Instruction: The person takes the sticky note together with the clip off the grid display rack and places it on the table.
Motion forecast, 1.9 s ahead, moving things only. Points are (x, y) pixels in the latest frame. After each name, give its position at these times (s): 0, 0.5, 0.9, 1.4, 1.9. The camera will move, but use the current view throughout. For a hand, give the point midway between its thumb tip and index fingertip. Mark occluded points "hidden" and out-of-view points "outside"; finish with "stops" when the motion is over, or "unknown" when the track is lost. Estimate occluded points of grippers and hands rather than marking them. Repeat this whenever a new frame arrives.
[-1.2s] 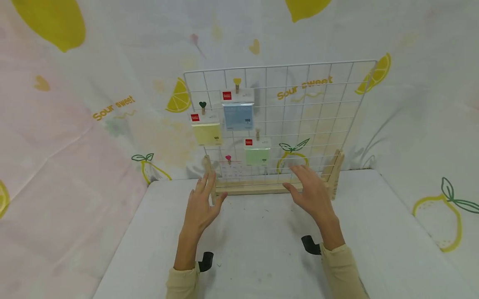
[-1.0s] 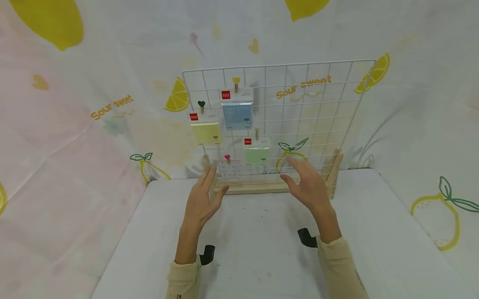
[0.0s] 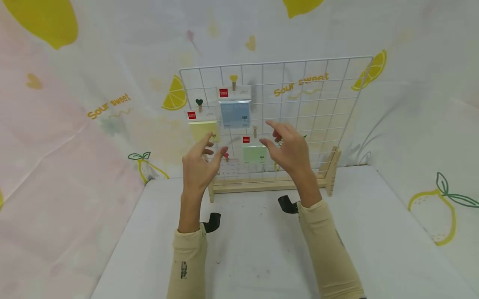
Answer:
left hand: (215, 140) (213, 126) (216, 119) (216, 115) (219, 111)
right hand: (259, 132) (247, 110) (242, 98) (232, 84) (226, 76)

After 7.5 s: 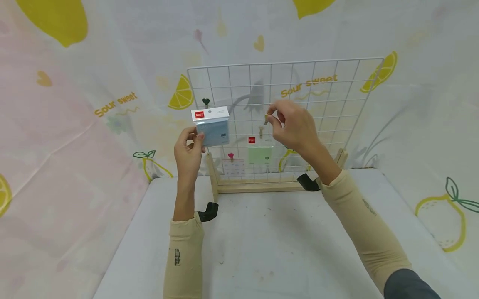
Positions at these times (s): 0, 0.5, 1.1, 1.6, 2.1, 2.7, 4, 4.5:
blue sticky note pack: (212, 127) (210, 135) (195, 146) (188, 156) (185, 164) (183, 174) (188, 199) (188, 204)
wooden clip with yellow heart: (267, 119) (275, 131) (289, 149) (303, 153) (315, 162) (325, 174) (339, 196) (344, 203)
left hand: (198, 132) (195, 141) (182, 153) (175, 162) (170, 170) (168, 179) (173, 201) (174, 206)
right hand: (267, 117) (275, 130) (289, 147) (303, 154) (314, 163) (327, 175) (340, 196) (345, 204)

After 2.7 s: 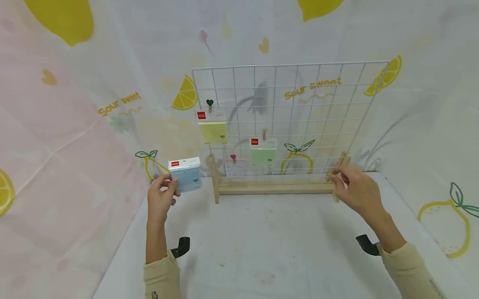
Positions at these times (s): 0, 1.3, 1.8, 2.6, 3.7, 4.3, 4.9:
blue sticky note pack: (186, 174) (190, 199) (190, 205) (192, 209) (194, 214) stops
wooden clip with yellow heart: (329, 177) (342, 199) (347, 206) (349, 209) stops
left hand: (171, 179) (174, 202) (175, 206) (177, 209) (178, 219) (180, 209) (177, 199)
right hand: (330, 178) (342, 199) (347, 207) (350, 209) (351, 210) (342, 199) (333, 185)

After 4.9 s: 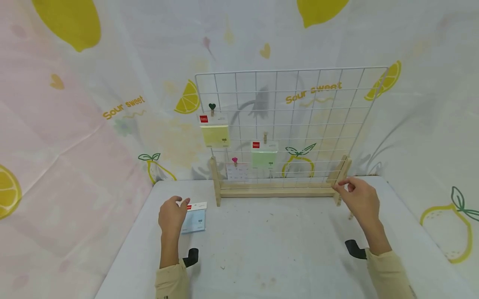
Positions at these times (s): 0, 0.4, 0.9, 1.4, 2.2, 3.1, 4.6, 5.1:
left hand: (179, 201) (180, 194) (184, 186) (188, 173) (192, 157) (196, 148) (202, 136) (202, 136)
right hand: (333, 187) (325, 178) (310, 171) (296, 162) (270, 145) (236, 129) (208, 105) (206, 105)

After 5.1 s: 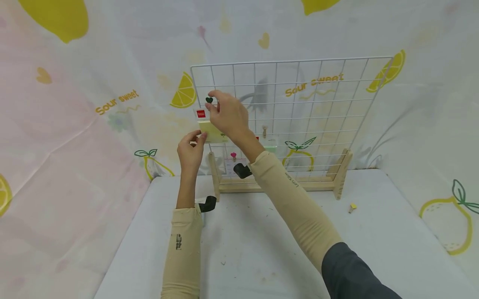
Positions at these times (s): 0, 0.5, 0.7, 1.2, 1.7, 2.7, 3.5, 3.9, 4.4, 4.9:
yellow sticky note pack: (211, 129) (211, 128) (211, 129) (211, 128) (210, 128) (208, 130) (202, 137) (200, 141) (198, 146) (194, 153)
wooden clip with dark green heart: (210, 101) (209, 102) (209, 102) (208, 103) (207, 99) (219, 104) (225, 115) (232, 121) (245, 127) (256, 130)
left hand: (199, 132) (201, 133) (200, 134) (198, 133) (198, 133) (194, 136) (188, 143) (185, 147) (183, 152) (178, 158)
right hand: (203, 99) (206, 102) (206, 102) (204, 99) (205, 96) (216, 99) (224, 111) (231, 118) (243, 123) (255, 126)

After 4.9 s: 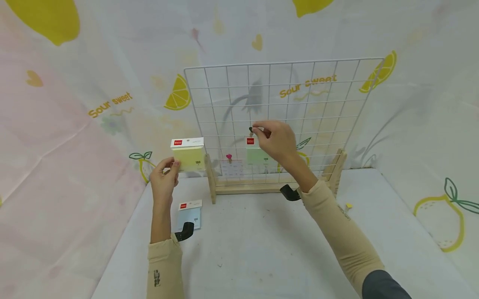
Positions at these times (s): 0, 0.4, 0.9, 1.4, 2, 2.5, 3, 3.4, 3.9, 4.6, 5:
yellow sticky note pack: (189, 154) (184, 159) (181, 168) (180, 176) (178, 185) (178, 194) (178, 203) (179, 207) (178, 211) (177, 215) (176, 217)
wooden clip with dark green heart: (251, 131) (260, 135) (271, 142) (279, 151) (293, 159) (306, 166) (321, 179) (330, 186) (336, 193) (343, 201) (343, 202)
left hand: (173, 160) (169, 165) (166, 172) (164, 181) (161, 189) (161, 197) (161, 205) (161, 208) (161, 214) (161, 217) (160, 219)
right hand: (249, 128) (258, 132) (269, 140) (278, 148) (292, 157) (305, 165) (321, 178) (330, 186) (336, 193) (343, 200) (344, 201)

